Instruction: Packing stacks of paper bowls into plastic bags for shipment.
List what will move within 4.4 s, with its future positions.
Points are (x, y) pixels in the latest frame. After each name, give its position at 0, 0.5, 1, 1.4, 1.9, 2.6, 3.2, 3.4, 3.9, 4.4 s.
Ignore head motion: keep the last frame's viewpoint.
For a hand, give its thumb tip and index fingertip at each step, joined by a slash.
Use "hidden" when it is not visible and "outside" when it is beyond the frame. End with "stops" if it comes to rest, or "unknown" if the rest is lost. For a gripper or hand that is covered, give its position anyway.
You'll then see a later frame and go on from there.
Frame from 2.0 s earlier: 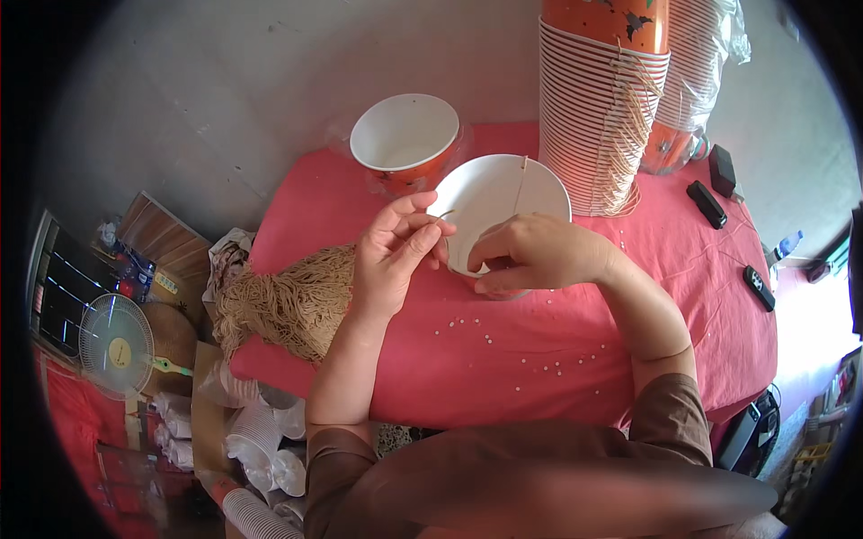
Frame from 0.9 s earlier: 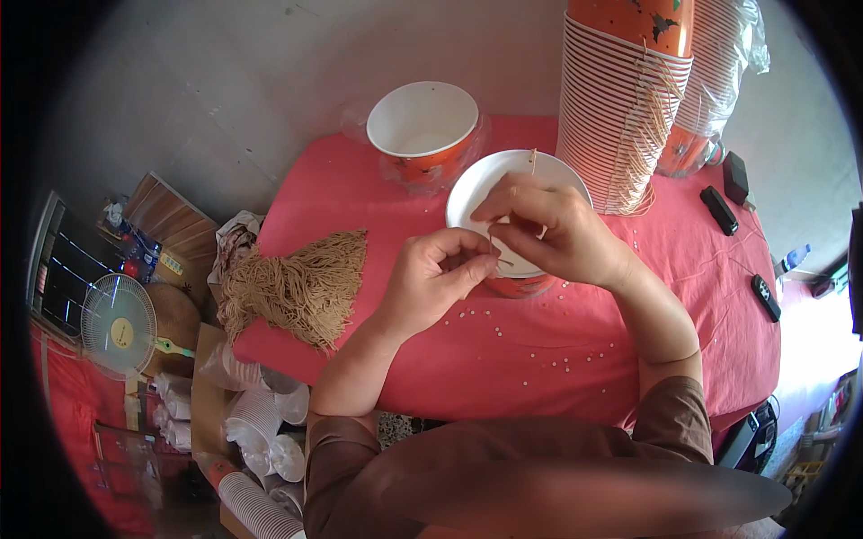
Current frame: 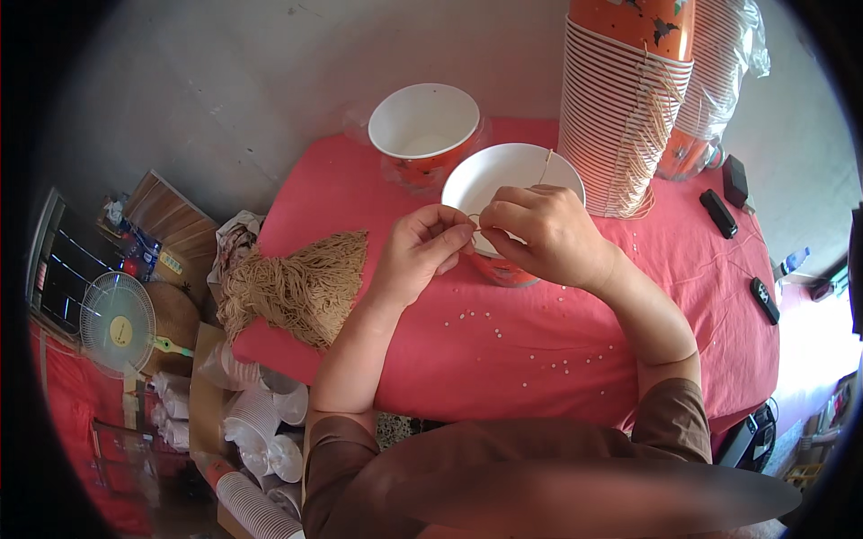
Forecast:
tan twine string: (479, 225) (492, 215) (484, 225) (482, 236) (484, 242) (485, 235) (478, 243) (477, 237) (478, 237) (486, 231)
left hand: (466, 226)/(471, 225) (467, 240)/(469, 230) (463, 229)/(467, 229) (470, 236)/(473, 231) (475, 244)/(476, 238) (475, 240)/(475, 236) (470, 236)/(468, 234) stops
right hand: (491, 236)/(492, 224) (517, 210)/(520, 203) (509, 227)/(509, 218) (499, 234)/(499, 226) (495, 238)/(495, 229) (494, 238)/(496, 239) (493, 244)/(492, 231) (490, 240)/(487, 229) (490, 243)/(488, 231) (501, 231)/(502, 224)

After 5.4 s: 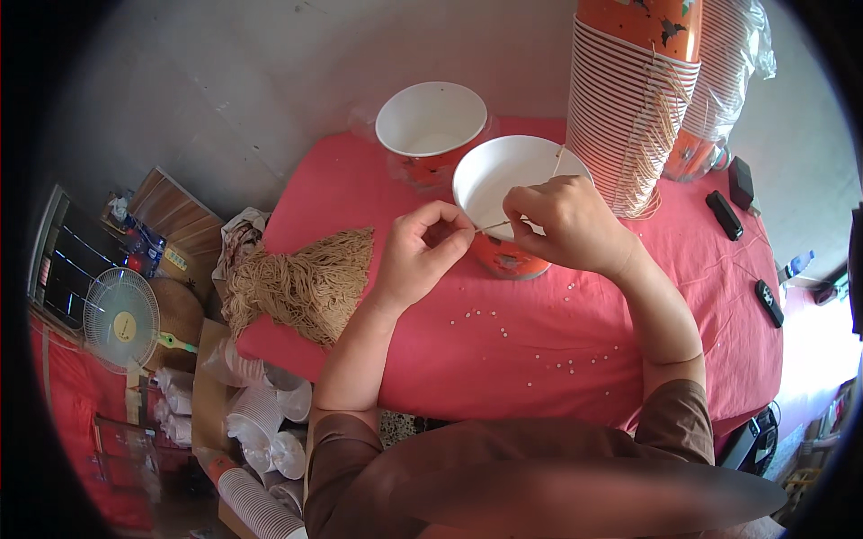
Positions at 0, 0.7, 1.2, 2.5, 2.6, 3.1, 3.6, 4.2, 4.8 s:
orange patterned paper bucket: (519, 205) (516, 209) (514, 211) (503, 215) (501, 208) (497, 223) outside outside (641, 14)
tan twine string: (499, 224) (493, 237) (495, 222) (554, 181) (562, 147) (471, 163) (594, 67) (689, 10) (681, 40)
left hand: (467, 234)/(467, 232) (490, 248)/(487, 237) (475, 237)/(472, 231) (474, 235)/(462, 221) (463, 225)/(449, 209) (412, 177)/(425, 169) (433, 195)/(440, 188) (445, 205)/(450, 203) (444, 210)/(450, 209)
right hand: (525, 222)/(526, 215) (505, 258)/(505, 238) (521, 223)/(521, 216) (579, 180)/(589, 166) (573, 205)/(579, 172) (548, 255)/(514, 192) unknown

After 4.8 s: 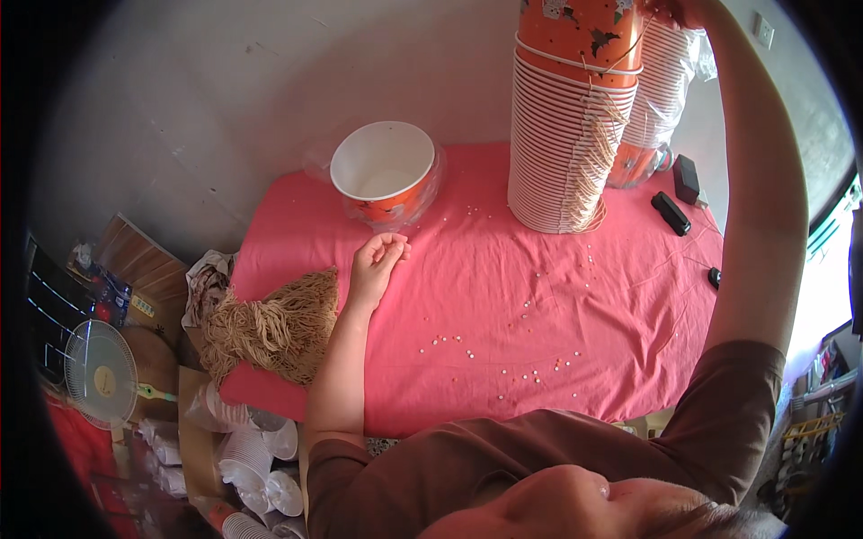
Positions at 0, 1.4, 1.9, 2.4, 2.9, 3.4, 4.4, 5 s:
orange patterned paper bucket: (580, 32) (581, 43) (560, 45) (568, 20) stops
orange patterned paper bucket: (383, 171) (383, 171) (383, 171) (381, 171) (418, 165) (425, 219) (446, 258) (449, 255)
left hand: (400, 244)/(405, 241) (398, 245)/(403, 241) (383, 242)/(387, 237) (391, 241)/(387, 231) (411, 247)/(390, 217) (399, 244)/(380, 217) (310, 300)/(309, 296) (407, 319)/(402, 318)
right hand: outside outside outside (422, 200)/(408, 184) (455, 199)/(446, 191) (485, 241)/(465, 228) (453, 325)/(458, 303) (458, 323)/(453, 299)

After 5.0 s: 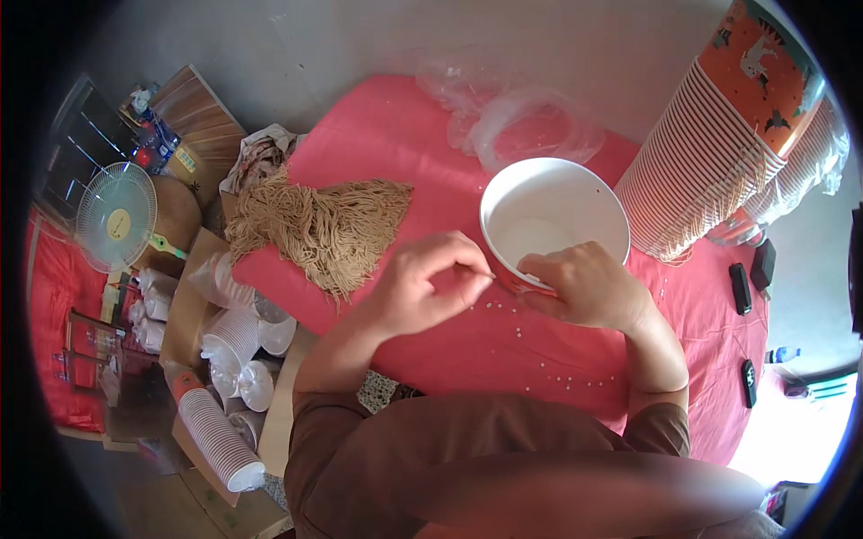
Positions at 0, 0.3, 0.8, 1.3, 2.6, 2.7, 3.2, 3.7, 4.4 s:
tan twine string: (491, 278) (502, 267) (503, 276) (508, 272) (503, 265) (504, 266) (567, 230) (593, 262) (508, 266)
left hand: (486, 278)/(483, 275) (495, 271)/(495, 266) (498, 282)/(505, 273) (500, 281)/(501, 273) (504, 270)/(494, 263) (504, 269)/(495, 264) (494, 258)/(489, 251) (483, 257)/(486, 251) (489, 276)/(498, 263)
right hand: (529, 302)/(534, 275) (533, 279)/(533, 254) (524, 292)/(511, 275) (523, 287)/(517, 270) (523, 260)/(520, 254) (520, 263)/(519, 256) (656, 187)/(645, 183) (764, 221)/(748, 211) (535, 266)/(521, 254)

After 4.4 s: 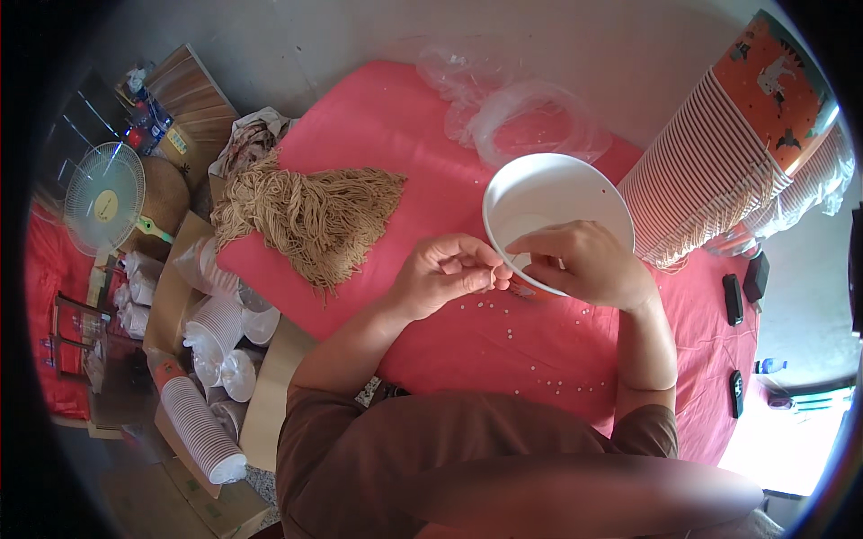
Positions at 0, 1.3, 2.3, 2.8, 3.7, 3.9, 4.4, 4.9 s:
tan twine string: (504, 265) (508, 249) (493, 247) (510, 238) (506, 237) (514, 237) (506, 239) (502, 249)
left hand: (484, 274)/(494, 261) (486, 262)/(482, 252) (475, 228)/(492, 209) (495, 241)/(506, 232) (492, 232)/(493, 231) (498, 242)/(501, 236) (489, 242)/(492, 233) (491, 251)/(497, 244)
right hand: (532, 267)/(518, 254) (536, 248)/(535, 240) (536, 247)/(530, 244) (534, 242)/(522, 228) (525, 250)/(525, 236) (538, 243)/(539, 230) (532, 250)/(529, 238) (515, 250)/(515, 240)

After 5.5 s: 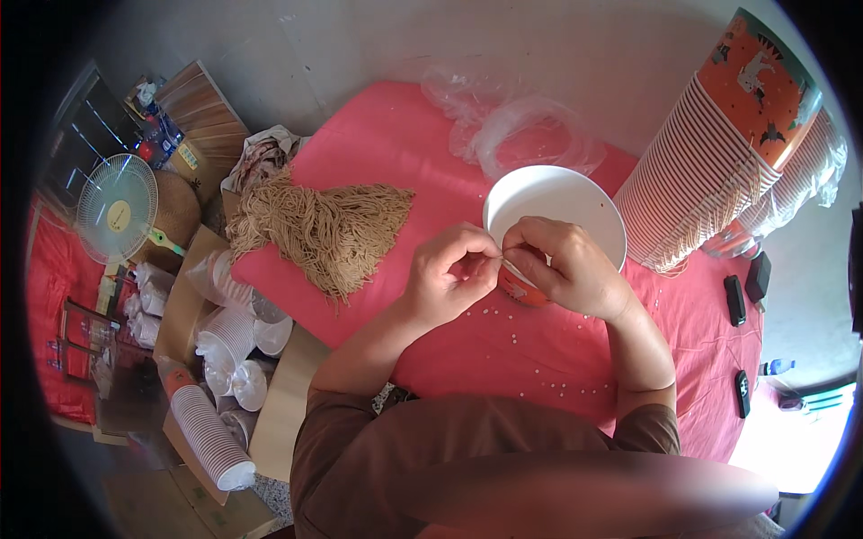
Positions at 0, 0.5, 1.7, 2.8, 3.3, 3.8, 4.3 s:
tan twine string: (503, 256) (503, 256) (503, 246) (514, 250) (517, 252) (511, 258) (549, 218)
right hand: (516, 255)/(514, 251) (511, 257)/(521, 252) (515, 255)/(515, 242) (535, 254)/(533, 241) (535, 273)/(530, 253) (537, 275)/(528, 254) (585, 216)/(584, 199)

